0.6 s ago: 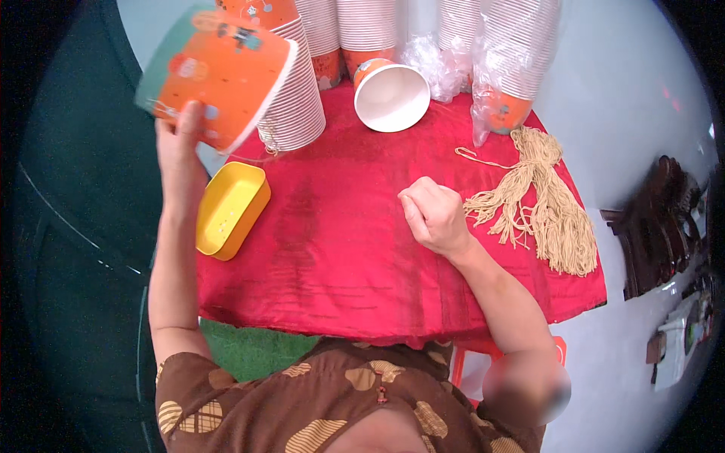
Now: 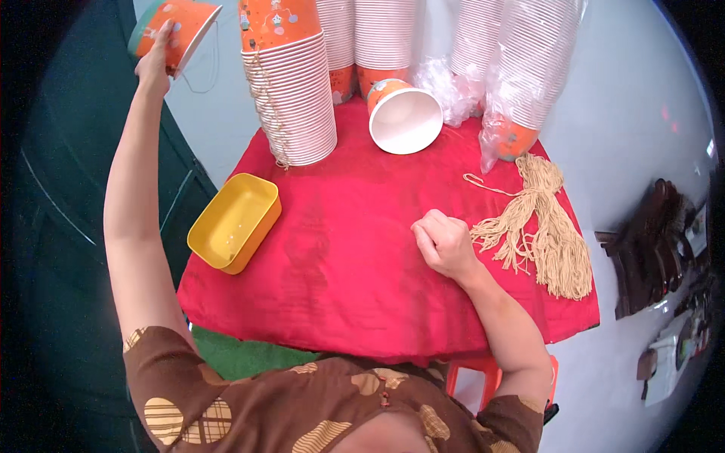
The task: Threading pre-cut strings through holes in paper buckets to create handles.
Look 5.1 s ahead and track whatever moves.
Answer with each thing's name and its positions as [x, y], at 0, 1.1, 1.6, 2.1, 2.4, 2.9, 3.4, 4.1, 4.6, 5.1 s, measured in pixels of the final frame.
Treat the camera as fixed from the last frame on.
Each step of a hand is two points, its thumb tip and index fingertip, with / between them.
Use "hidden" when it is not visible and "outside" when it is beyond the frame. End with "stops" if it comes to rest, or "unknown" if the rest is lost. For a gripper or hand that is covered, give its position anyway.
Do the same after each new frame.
orange paper bucket with string handle: [178, 33] [287, 10] [287, 22] [287, 25] [291, 25] [293, 26] [293, 28] [294, 29] [285, 26] [285, 26]
left hand: [171, 23]/[168, 37] outside outside outside [294, 1]/[278, 1] [294, 3]/[283, 4] [291, 7]/[286, 8] [294, 7]/[286, 8] [248, 65]/[257, 30] [252, 87]/[279, 56]

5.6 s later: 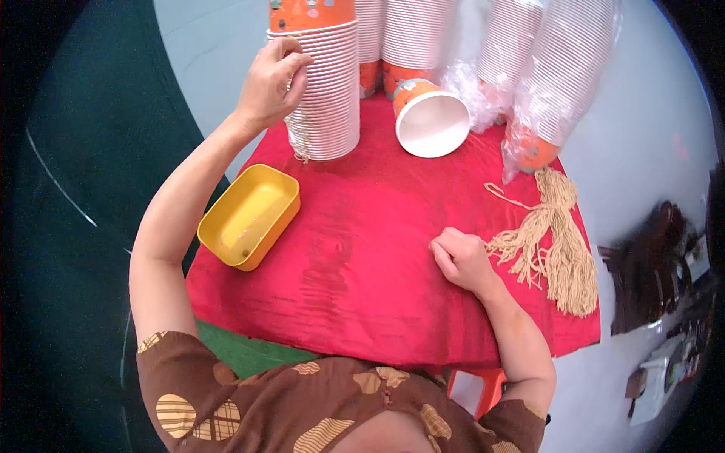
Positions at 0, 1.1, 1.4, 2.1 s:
nested orange paper buckets without handles: [431, 119] [423, 121] [425, 128] [453, 170]
left hand: [302, 70]/[308, 60] [383, 117]/[379, 112] [382, 123]/[388, 105] [400, 177]/[402, 167]
right hand: [434, 247]/[437, 248] [428, 246]/[437, 250] [431, 243]/[438, 245] [470, 203]/[483, 197]

